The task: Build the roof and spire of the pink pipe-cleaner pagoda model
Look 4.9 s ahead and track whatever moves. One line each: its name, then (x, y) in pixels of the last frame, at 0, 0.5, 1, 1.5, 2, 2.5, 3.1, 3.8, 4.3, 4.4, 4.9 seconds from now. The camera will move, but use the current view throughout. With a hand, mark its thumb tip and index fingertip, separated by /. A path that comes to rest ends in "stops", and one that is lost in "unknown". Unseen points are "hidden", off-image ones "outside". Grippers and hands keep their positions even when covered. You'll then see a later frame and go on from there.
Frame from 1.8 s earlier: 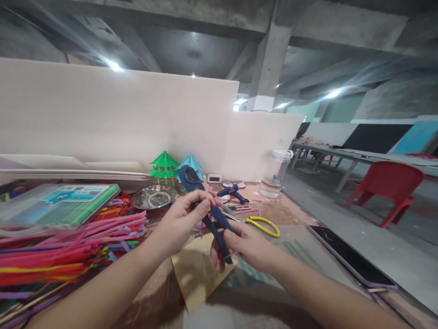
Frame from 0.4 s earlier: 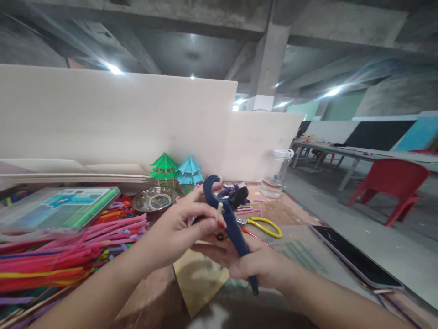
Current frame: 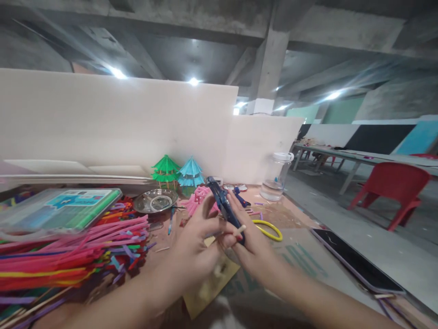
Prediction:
dark blue pipe cutter: (226, 208) (218, 200) (239, 218) (239, 224) (241, 210) (243, 216) (246, 219) (243, 226) (243, 213) (243, 214) (246, 218)
short wooden stick: (239, 230) (218, 237) (212, 207) (226, 220) (217, 195) (228, 210) (227, 214) (222, 226) (214, 200) stops
left hand: (231, 233)/(238, 240) (220, 225)/(227, 237) (223, 216)/(218, 228) (232, 224)/(230, 239) (210, 205)/(216, 207) (205, 212)/(220, 212) (204, 210)/(215, 213) (205, 211)/(216, 218) (206, 209)/(210, 206) stops
right hand: (229, 232)/(228, 194) (215, 252)/(224, 195) (245, 251)/(214, 234) (227, 257)/(214, 235) (241, 220)/(233, 199) (244, 224)/(237, 205) (250, 219)/(243, 206) (257, 217)/(244, 205) (232, 228)/(231, 211) (231, 227)/(231, 206) (247, 220)/(240, 198)

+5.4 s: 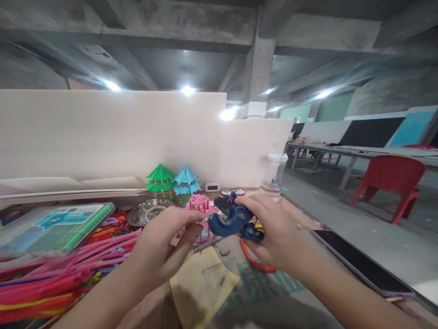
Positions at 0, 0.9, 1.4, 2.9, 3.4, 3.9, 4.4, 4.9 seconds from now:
dark blue pipe cutter: (240, 224) (238, 235) (241, 233) (236, 236) (236, 240) stops
short wooden stick: (203, 220) (216, 234) (218, 232) (216, 235) (214, 242) (217, 243) (205, 225) (207, 215)
left hand: (194, 226)/(207, 221) (193, 229)/(210, 235) (195, 228)/(209, 233) (190, 231)/(207, 237) (193, 233)/(207, 249) (194, 234)/(209, 249) (206, 234)/(211, 249) (197, 226)/(201, 233)
right hand: (243, 226)/(234, 205) (245, 229)/(236, 214) (244, 229)/(236, 212) (248, 230)/(235, 218) (248, 234)/(234, 219) (249, 234)/(233, 218) (228, 265)/(215, 237) (235, 260)/(223, 245)

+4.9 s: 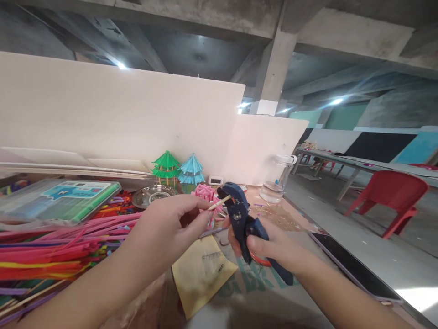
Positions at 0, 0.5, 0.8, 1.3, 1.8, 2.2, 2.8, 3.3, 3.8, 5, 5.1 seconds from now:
dark blue pipe cutter: (246, 228) (240, 235) (240, 234) (239, 231) (239, 216) (244, 215) (242, 227) (242, 220) (236, 216) (248, 234) (249, 235)
short wooden stick: (218, 203) (213, 206) (215, 204) (215, 202) (227, 200) (229, 203) (222, 222) (227, 216) (212, 207) (229, 238) (230, 241)
left hand: (209, 211)/(210, 219) (208, 213)/(207, 214) (208, 214)/(210, 211) (205, 213)/(208, 211) (210, 207)/(209, 214) (210, 208)/(218, 208) (205, 212)/(218, 218) (208, 221)/(212, 239) (209, 209)/(209, 225) (205, 221)/(225, 233) (209, 222)/(225, 235)
right hand: (247, 246)/(231, 234) (245, 239)/(223, 241) (248, 234)/(221, 242) (248, 227)/(219, 241) (228, 233)/(232, 208) (236, 227)/(242, 205) (254, 224)/(246, 208) (239, 224)/(242, 195) (224, 237)/(227, 212) (258, 219)/(255, 207) (259, 223)/(254, 207)

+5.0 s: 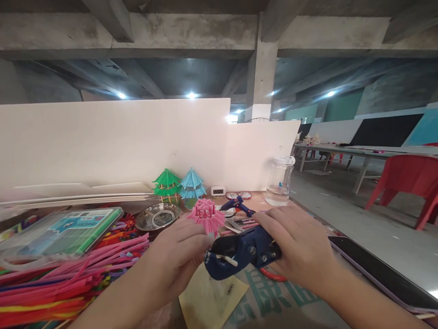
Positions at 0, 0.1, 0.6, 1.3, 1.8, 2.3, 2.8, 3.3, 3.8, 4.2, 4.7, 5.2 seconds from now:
dark blue pipe cutter: (248, 250) (246, 252) hidden (235, 233) hidden (222, 239) (230, 236) (222, 251) (214, 239) (222, 231) (226, 234) (231, 226)
short wooden stick: (226, 260) (226, 262) (234, 280) (216, 226) (214, 227) (217, 219) (219, 226) (221, 230) (198, 221) (209, 219) hidden hidden
left hand: (200, 242)/(222, 254) (204, 244)/(221, 256) (211, 255)/(225, 268) (216, 229)/(206, 262) (213, 234)/(199, 260) (207, 225)/(205, 247) (210, 231)/(216, 247) (229, 240)/(227, 215) (214, 230)/(213, 213) (212, 226)/(214, 219) (217, 231)/(217, 234) (209, 228)/(214, 238)
right hand: (256, 234)/(252, 220) (257, 237)/(252, 220) (266, 252)/(255, 227) (234, 242)/(251, 249) (244, 257)/(235, 261) (234, 251)/(229, 222) (234, 242)/(244, 239) (237, 245)/(237, 232) (252, 233)/(244, 222) (250, 224)/(253, 224) (247, 228)/(251, 228) (247, 226)/(249, 228)

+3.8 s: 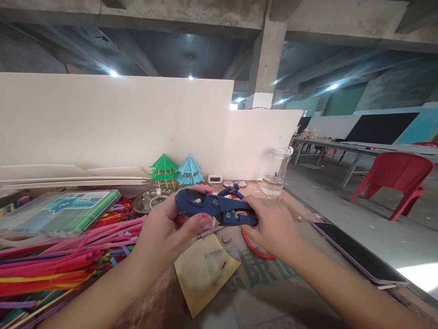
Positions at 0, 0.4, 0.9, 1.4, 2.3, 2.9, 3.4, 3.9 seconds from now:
dark blue pipe cutter: (219, 208) (225, 206) (228, 209) (232, 204) (267, 195) (273, 199) (277, 206) (277, 206)
short wooden stick: (197, 201) (207, 201) hidden hidden (204, 196) (200, 191) (199, 190) (192, 182)
left hand: (212, 210)/(212, 195) (210, 207)/(211, 202) (214, 212)/(213, 216) (207, 210)/(210, 220) (216, 202)/(215, 210) (211, 196)/(212, 203) (205, 197)/(208, 198) (196, 191)/(202, 199)
right hand: (247, 216)/(240, 206) (245, 208)/(248, 208) (242, 211)/(245, 212) (242, 210)/(244, 212) (265, 204)/(275, 196) (272, 200)/(277, 197) (244, 215)/(244, 220) (239, 234)/(237, 235)

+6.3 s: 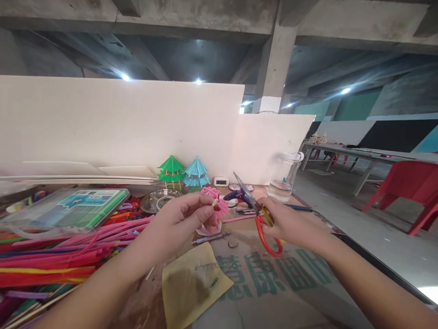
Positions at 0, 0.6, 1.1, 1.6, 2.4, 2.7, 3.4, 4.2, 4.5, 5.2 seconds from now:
short wooden stick: (214, 204) (217, 240) (220, 234) (220, 251) (220, 244) (219, 242) (218, 242) (221, 239) (224, 236) (218, 236)
scissors with red and yellow handles: (261, 216) (272, 237) stops
yellow sandpaper sheet: (194, 283) (197, 286) (198, 285) (219, 283) (219, 282) (219, 282) (219, 283) (218, 282) (211, 276) (211, 276)
left hand: (218, 208)/(219, 219) (214, 235)/(223, 241) (207, 260)/(203, 249) (220, 286)/(217, 258) (221, 285)/(214, 262) (220, 285)/(215, 260) (220, 285)/(214, 262) (219, 278)/(213, 260) (218, 231)/(222, 236) (216, 231)/(216, 229)
right hand: (266, 225)/(258, 212) (260, 226)/(259, 227) (218, 242)/(214, 234) (219, 251)/(220, 256) (222, 247)/(219, 253) (220, 247)/(217, 253) (221, 245)/(217, 251) (221, 231)/(224, 238) (229, 228)/(226, 230) (219, 243)/(218, 250)

